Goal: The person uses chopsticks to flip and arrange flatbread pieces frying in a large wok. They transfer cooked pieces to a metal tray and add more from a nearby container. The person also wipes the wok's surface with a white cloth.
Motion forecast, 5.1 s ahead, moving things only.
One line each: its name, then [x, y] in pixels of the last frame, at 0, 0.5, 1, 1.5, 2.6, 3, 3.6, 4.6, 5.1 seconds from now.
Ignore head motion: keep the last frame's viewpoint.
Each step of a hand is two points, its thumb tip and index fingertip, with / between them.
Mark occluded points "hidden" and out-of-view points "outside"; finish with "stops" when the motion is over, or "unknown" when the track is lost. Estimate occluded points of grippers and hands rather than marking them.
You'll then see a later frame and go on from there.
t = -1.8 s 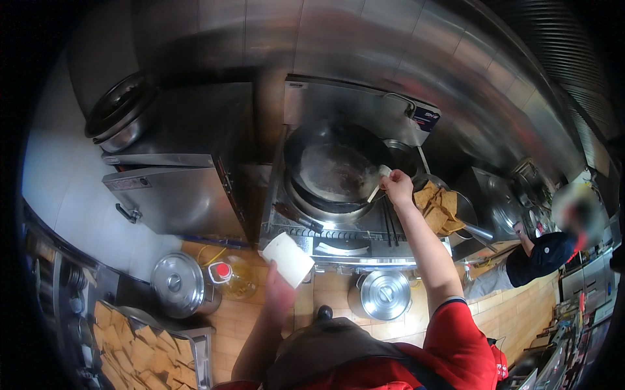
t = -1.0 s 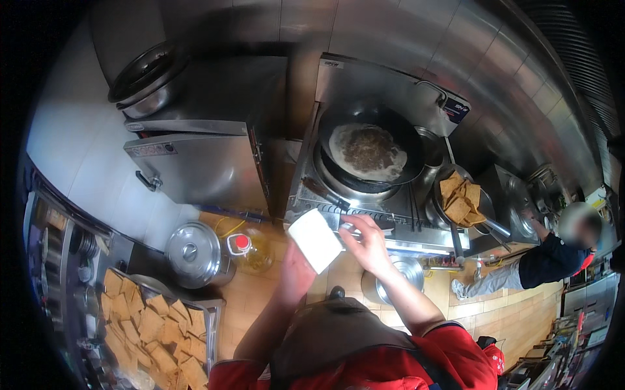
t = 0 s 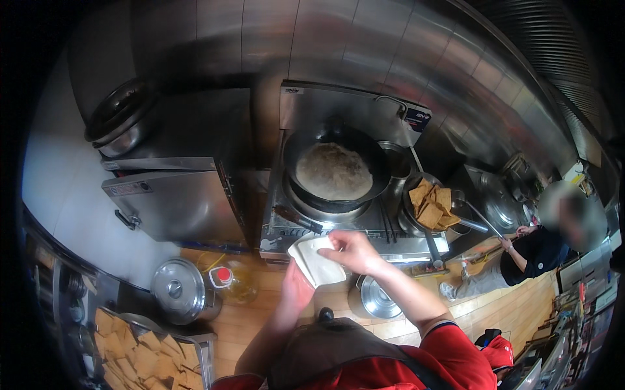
stack of white tofu slices: [312, 263] [291, 261] [283, 268] [297, 261] [301, 253] [278, 266] [300, 257] [300, 250] [307, 266]
white tofu slice: [321, 258] [380, 178] hidden hidden hidden hidden hidden hidden hidden
left hand: [293, 257]/[310, 246] [277, 264]/[288, 251] [269, 271]/[280, 257] [281, 264]/[298, 250] [287, 252]/[299, 240] [273, 268]/[275, 257] [283, 258]/[300, 246] [284, 256]/[302, 243] [288, 261]/[306, 253]
right hand: [324, 251]/[329, 247] [382, 173]/[387, 175] [371, 208]/[368, 207] [306, 264]/[311, 244] [382, 172]/[387, 172] [392, 176]/[396, 176] [310, 253]/[311, 238] [305, 269]/[312, 237] [314, 249]/[315, 238]

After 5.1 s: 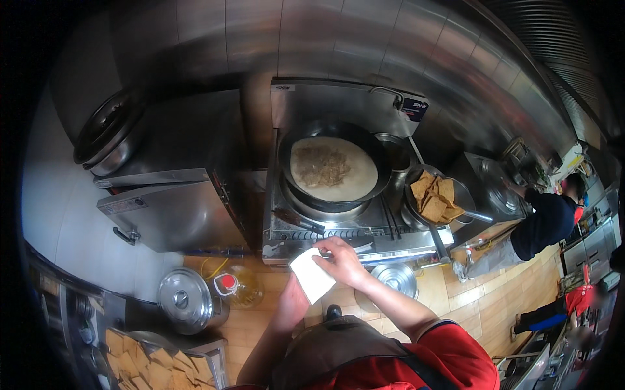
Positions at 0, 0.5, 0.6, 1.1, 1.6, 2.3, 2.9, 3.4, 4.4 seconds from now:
stack of white tofu slices: [311, 275] [317, 277] [318, 279] [311, 259] [288, 275] [323, 276] [382, 192] [378, 190] hidden
white tofu slice: hidden hidden [320, 272] [361, 221] [382, 186] hidden hidden hidden hidden
left hand: [291, 271]/[309, 260] [295, 270]/[314, 261] [298, 268]/[317, 259] [294, 254]/[309, 243] [270, 275]/[283, 261] [305, 273]/[321, 265] [310, 266]/[323, 259] [278, 297]/[291, 289] [418, 290]/[417, 282]
right hand: [317, 257]/[318, 246] [323, 264]/[326, 253] [325, 267]/[329, 257] [367, 213]/[372, 206] [388, 175]/[395, 173] [336, 261]/[332, 254] [386, 187]/[390, 186] [386, 192]/[386, 193] [443, 291]/[447, 285]

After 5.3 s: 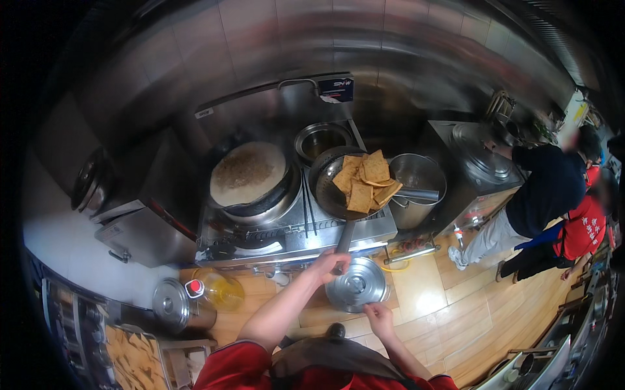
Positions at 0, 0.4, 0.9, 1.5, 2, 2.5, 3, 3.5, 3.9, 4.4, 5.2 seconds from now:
long black chopsticks: [309, 210] [309, 210] [309, 210] [309, 210] [303, 205] [290, 241] [381, 244] [411, 220] [402, 220] [391, 222] [384, 229]
left hand: [350, 254]/[349, 257] [357, 249]/[356, 253] [353, 250]/[354, 251] [312, 267]/[316, 270] [235, 338]/[239, 339] [254, 306]/[256, 307] [290, 311]/[292, 311] [301, 310]/[301, 310] [292, 309]/[292, 309] stops
right hand: [366, 307]/[367, 310] [370, 306]/[371, 309] [360, 305]/[361, 308] [320, 250]/[329, 246] [315, 229]/[319, 226] [308, 252]/[311, 247] [384, 243]/[379, 243] [421, 233]/[418, 233] [399, 224]/[401, 223] [405, 225]/[399, 225] [386, 232]/[386, 230]

